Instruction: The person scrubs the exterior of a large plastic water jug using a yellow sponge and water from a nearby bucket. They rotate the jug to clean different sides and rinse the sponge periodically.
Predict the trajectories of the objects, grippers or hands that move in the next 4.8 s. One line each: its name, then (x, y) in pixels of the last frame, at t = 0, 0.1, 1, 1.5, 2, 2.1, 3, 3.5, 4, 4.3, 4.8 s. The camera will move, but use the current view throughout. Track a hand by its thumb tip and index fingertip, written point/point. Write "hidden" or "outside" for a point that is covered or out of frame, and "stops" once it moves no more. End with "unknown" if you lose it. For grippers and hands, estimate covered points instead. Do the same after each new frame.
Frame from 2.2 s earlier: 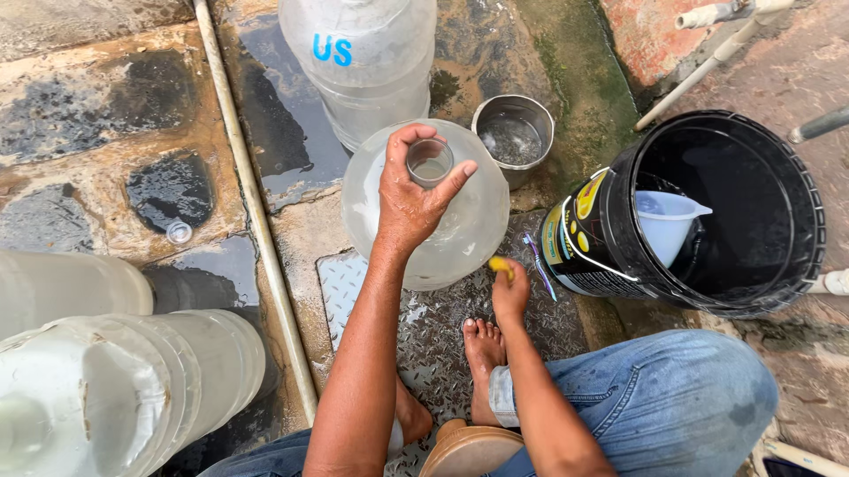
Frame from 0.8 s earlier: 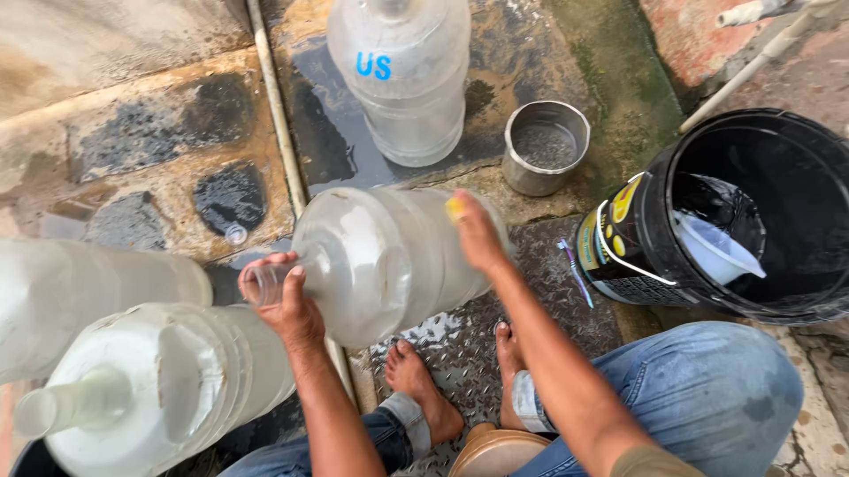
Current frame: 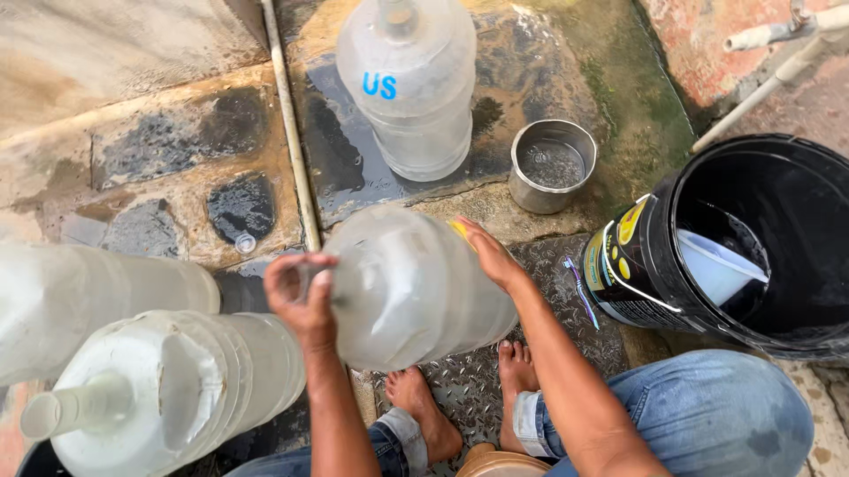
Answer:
clear plastic water jug: (411, 286) (421, 268) (384, 286) (387, 289) (406, 282) (413, 259) (455, 270) (464, 279) (455, 285) (471, 244) (420, 280)
yellow sponge: (459, 229) (446, 191) (470, 228) (388, 254) (512, 250) (500, 253) (376, 283) (409, 272) (562, 230) (481, 253) (378, 321)
left hand: (326, 268)/(300, 254) (393, 245)/(366, 226) (289, 287)/(254, 285) (278, 299)/(243, 289) (272, 292)/(245, 299) (298, 294)/(288, 301) (344, 324)/(356, 326) (350, 332)/(351, 347) (355, 310)/(336, 313) (376, 294)/(402, 283) (364, 271)/(339, 233)
right hand: (476, 211)/(460, 200) (454, 201)/(433, 191) (460, 235)/(448, 218) (430, 250)/(415, 224) (522, 233)/(500, 243) (531, 214)/(517, 217) (393, 298)/(397, 260) (416, 289)/(431, 246) (517, 236)/(568, 234) (437, 293)/(490, 236) (390, 357)/(373, 300)

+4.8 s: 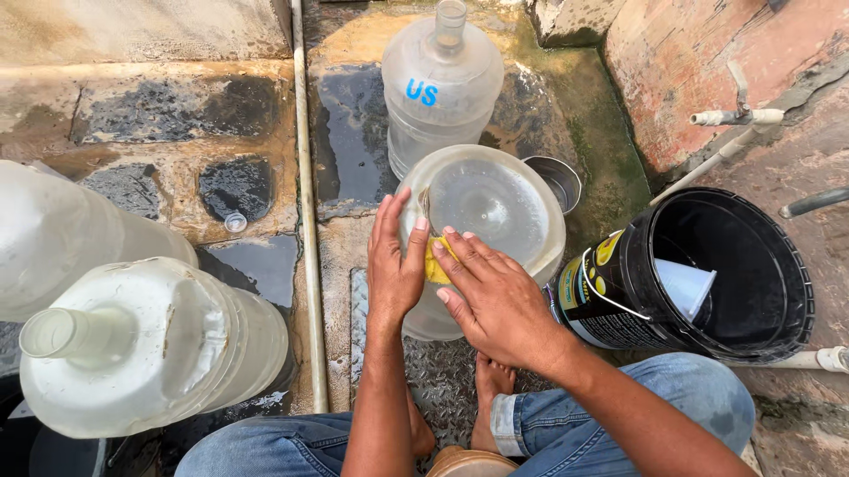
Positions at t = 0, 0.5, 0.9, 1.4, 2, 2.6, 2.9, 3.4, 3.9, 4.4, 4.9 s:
clear plastic water jug: (478, 232) (420, 227) (424, 217) (442, 237) (458, 224) (451, 221) (461, 222) (464, 233) (478, 236) (462, 237) (481, 236)
yellow sponge: (439, 260) (594, 191) (676, 201) (772, 213) (694, 102) (467, 182) (454, 125) (489, 145) (521, 161) (536, 191) (431, 230)
pale blue plastic scoop mug: (683, 288) (683, 288) (641, 255) (706, 215) (641, 127) (677, 248) stops
left hand: (425, 221)/(404, 187) (376, 214)/(347, 174) (374, 212)/(356, 180) (447, 215)/(443, 168) (482, 186)/(466, 143) (432, 206)/(376, 157) (432, 224)/(373, 172) (433, 234)/(361, 184) (435, 225)/(388, 182) (412, 228)/(373, 197) (428, 239)/(388, 205)
right hand: (445, 292)/(437, 241) (621, 208)/(606, 196) (657, 268)/(644, 262) (743, 214)/(766, 179) (691, 121)/(695, 89) (467, 183)/(457, 146) (427, 142)/(422, 131) (398, 176)/(382, 143) (509, 181)/(523, 146) (527, 201)/(534, 164) (454, 231)/(436, 185)

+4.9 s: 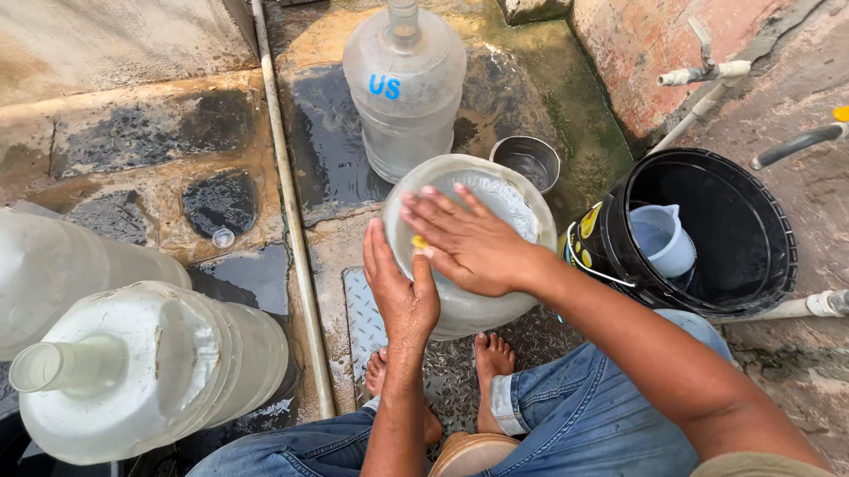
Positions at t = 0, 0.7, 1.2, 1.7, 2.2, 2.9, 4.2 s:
clear plastic water jug: (468, 245) (441, 241) (444, 266) (415, 271) (415, 264) (435, 276) (442, 275)
yellow sponge: (419, 242) (524, 196) (489, 250) (491, 219) (488, 217) (498, 238) (369, 288)
left hand: (417, 251)/(376, 221) (392, 257)/(348, 227) (369, 285)/(342, 258) (363, 282)/(325, 275) (360, 294)/(329, 284) (396, 286)/(360, 272) (396, 333)/(357, 333)
right hand: (441, 242)/(421, 198) (524, 219)/(507, 213) (494, 261)/(486, 235) (485, 226)/(492, 206) (471, 224)/(481, 200) (488, 249)/(501, 228) (374, 292)/(376, 256)

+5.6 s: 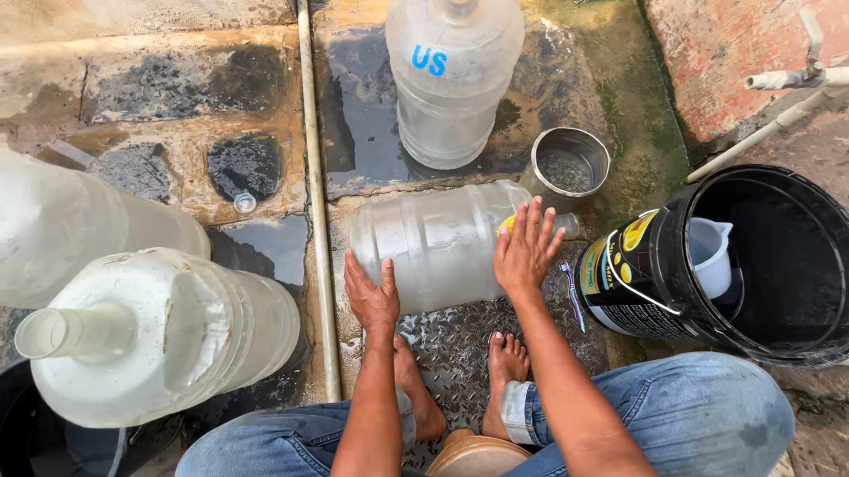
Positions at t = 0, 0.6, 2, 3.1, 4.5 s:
clear plastic water jug: (444, 246) (452, 255) (435, 248) (443, 248) (423, 253)
yellow sponge: (508, 224) (535, 214) (431, 233) (445, 215) (358, 242)
pale blue plastic scoop mug: (708, 256) (708, 256) (730, 249) (688, 249) (688, 249)
left hand: (388, 261)/(345, 252) (411, 311)/(365, 304) (441, 249)/(429, 227) (457, 240)/(437, 207) (376, 259)/(357, 239)
right hand: (497, 228)/(521, 201) (524, 217)/(544, 197) (727, 266)/(753, 253) (589, 195)/(597, 175) (494, 224)/(517, 210)

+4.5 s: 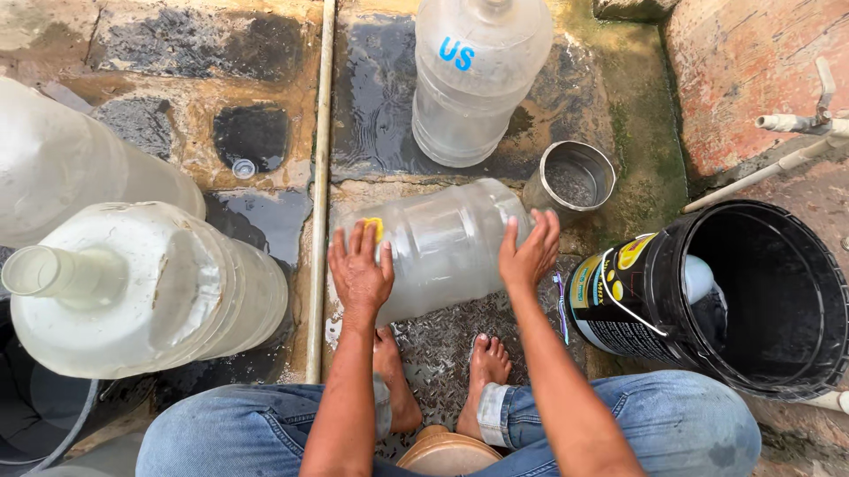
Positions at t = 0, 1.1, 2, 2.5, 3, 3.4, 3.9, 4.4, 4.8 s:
clear plastic water jug: (435, 249) (440, 247) (431, 266) (426, 265) (425, 274) (447, 260) (457, 258) (456, 275) (445, 257)
yellow sponge: (371, 229) (524, 257) (357, 225) (461, 236) (332, 240) (423, 223) (389, 236) (390, 220) (452, 240)
left hand: (388, 248)/(371, 226) (539, 297)/(528, 257) (415, 240)/(388, 217) (485, 281)/(477, 243) (388, 248)/(356, 230) (460, 261)/(434, 228) (403, 250)/(401, 242) (433, 229)/(397, 225) (483, 277)/(459, 240)
right hand: (509, 229)/(533, 219) (525, 282)/(544, 275) (532, 282)/(530, 271) (528, 291)/(530, 279) (500, 249)/(528, 248) (517, 280)/(543, 274) (523, 241)/(554, 238) (535, 279)/(557, 271) (513, 292)/(541, 286)

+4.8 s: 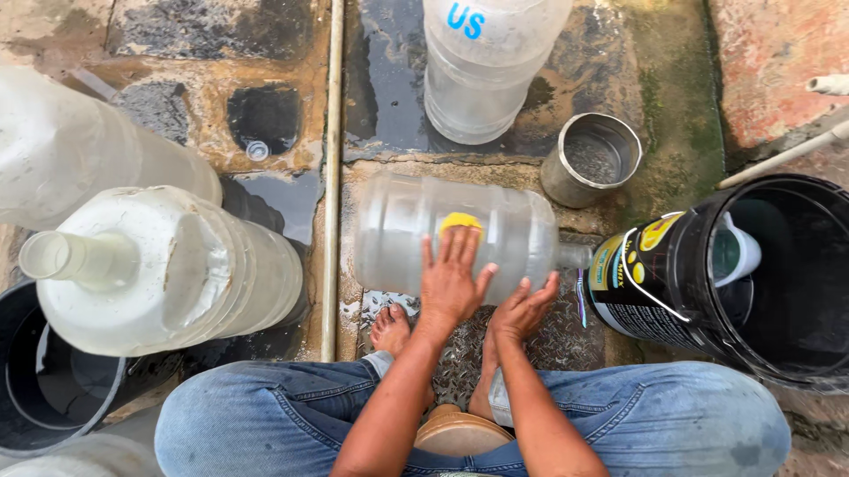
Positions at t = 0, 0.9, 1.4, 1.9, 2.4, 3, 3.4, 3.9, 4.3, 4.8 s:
clear plastic water jug: (455, 241) (437, 207) (436, 217) (434, 215) (438, 224) (433, 232) (434, 238) (429, 244) (427, 242) (434, 236)
yellow sponge: (460, 224) (490, 222) (522, 215) (525, 204) (520, 194) (488, 202) (477, 262) (518, 231) (513, 235) (511, 273)
left hand: (493, 261)/(469, 223) (480, 203)/(478, 183) (476, 213)/(474, 193) (474, 214)/(472, 194) (485, 236)/(471, 204) (477, 272)/(462, 236) stops
right hand: (527, 276)/(556, 270) (496, 243)/(505, 238) (529, 225)/(525, 218) (528, 207)/(530, 203) (527, 189)/(527, 190) (490, 201)/(484, 196) (482, 262)/(477, 259) (527, 228)/(524, 221) (525, 224)/(520, 220) (518, 277)/(512, 264)

